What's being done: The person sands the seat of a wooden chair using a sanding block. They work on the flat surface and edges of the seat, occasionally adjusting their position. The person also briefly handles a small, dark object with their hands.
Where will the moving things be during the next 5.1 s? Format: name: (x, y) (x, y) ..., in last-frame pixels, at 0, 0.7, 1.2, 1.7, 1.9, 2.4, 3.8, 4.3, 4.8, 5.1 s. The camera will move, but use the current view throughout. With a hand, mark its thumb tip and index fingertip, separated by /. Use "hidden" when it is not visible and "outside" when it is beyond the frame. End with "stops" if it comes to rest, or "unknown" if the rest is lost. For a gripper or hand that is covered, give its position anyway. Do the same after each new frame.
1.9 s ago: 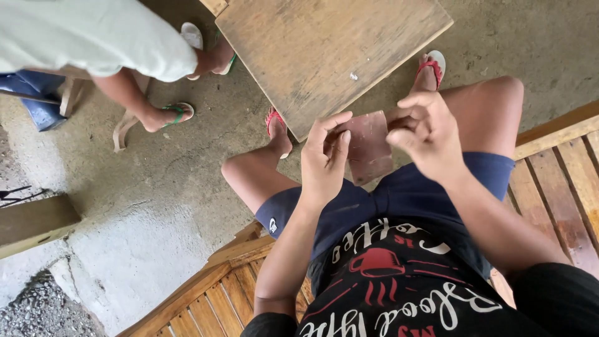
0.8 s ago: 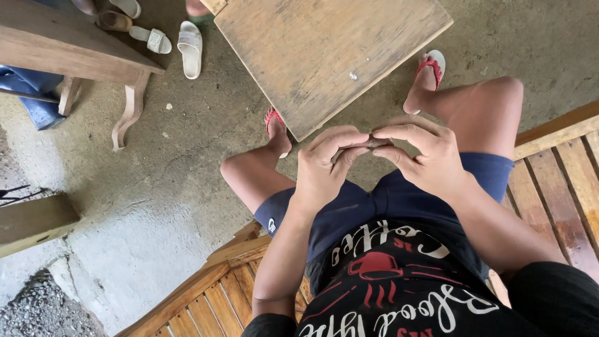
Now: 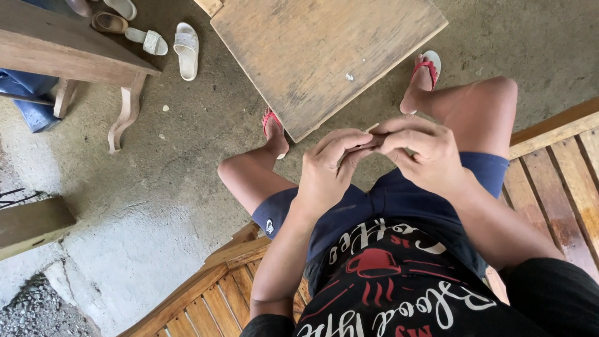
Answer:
reddish-brown piece of sandpaper: (373, 141) (356, 132) (354, 130) (358, 124) (359, 118) (354, 116) (363, 137) (368, 137) (364, 139) (371, 130)
left hand: (365, 147)/(368, 135) (339, 132)/(336, 117) (335, 135)/(331, 118) (328, 134)/(317, 121) (327, 133)/(314, 126) (318, 136)/(298, 117) (352, 144)/(359, 114) (344, 133)/(356, 110) (371, 149)/(357, 115) (348, 127)/(347, 122)
right hand: (373, 143)/(379, 149) (358, 146)/(366, 97) (364, 139)/(372, 123) (390, 115)/(389, 91) (402, 101)/(405, 101) (414, 96)/(402, 101) (360, 146)/(362, 127) (367, 138)/(365, 132) (364, 137)/(368, 130) (376, 121)/(382, 107)

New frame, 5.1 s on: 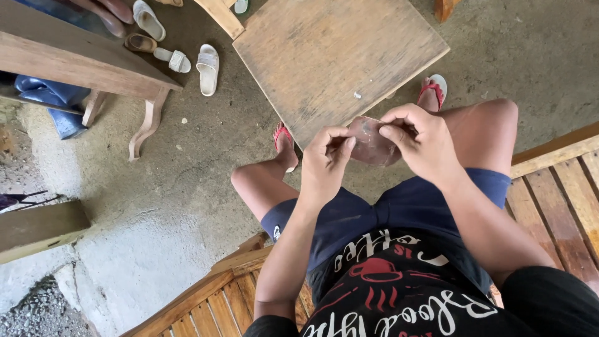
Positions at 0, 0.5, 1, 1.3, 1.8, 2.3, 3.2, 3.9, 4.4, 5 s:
reddish-brown piece of sandpaper: (372, 142) (372, 141) (370, 148) (362, 154) (367, 147) (363, 143) (368, 149) (371, 155) (373, 144) (362, 148)
left hand: (350, 140)/(350, 135) (360, 152)/(352, 146) (352, 146)/(346, 141) (355, 148)/(350, 134) (364, 152)/(360, 141) (355, 153)/(348, 142) (355, 150)/(362, 136) (359, 149)/(366, 138) (359, 158)/(352, 134) (355, 156)/(351, 127)
right hand: (377, 135)/(382, 123) (366, 155)/(378, 131) (360, 165)/(366, 125) (363, 164)/(362, 130) (370, 153)/(373, 130) (359, 156)/(373, 118) (365, 152)/(368, 143) (375, 137)/(374, 138) (371, 146)/(386, 127) (357, 164)/(362, 143)

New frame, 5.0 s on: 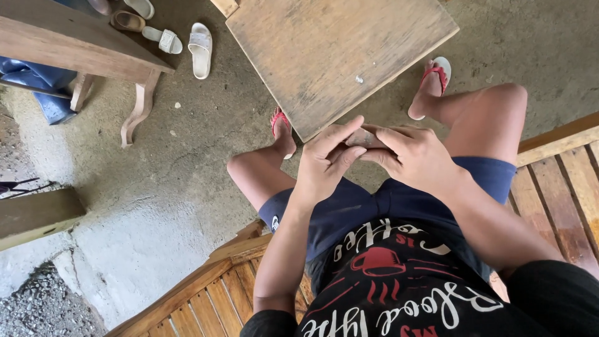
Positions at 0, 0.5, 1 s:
left hand: (358, 147)/(356, 116) (356, 143)/(362, 133) (355, 142)/(360, 132)
right hand: (360, 154)/(367, 132) (362, 152)/(367, 132) (369, 157)/(381, 120)

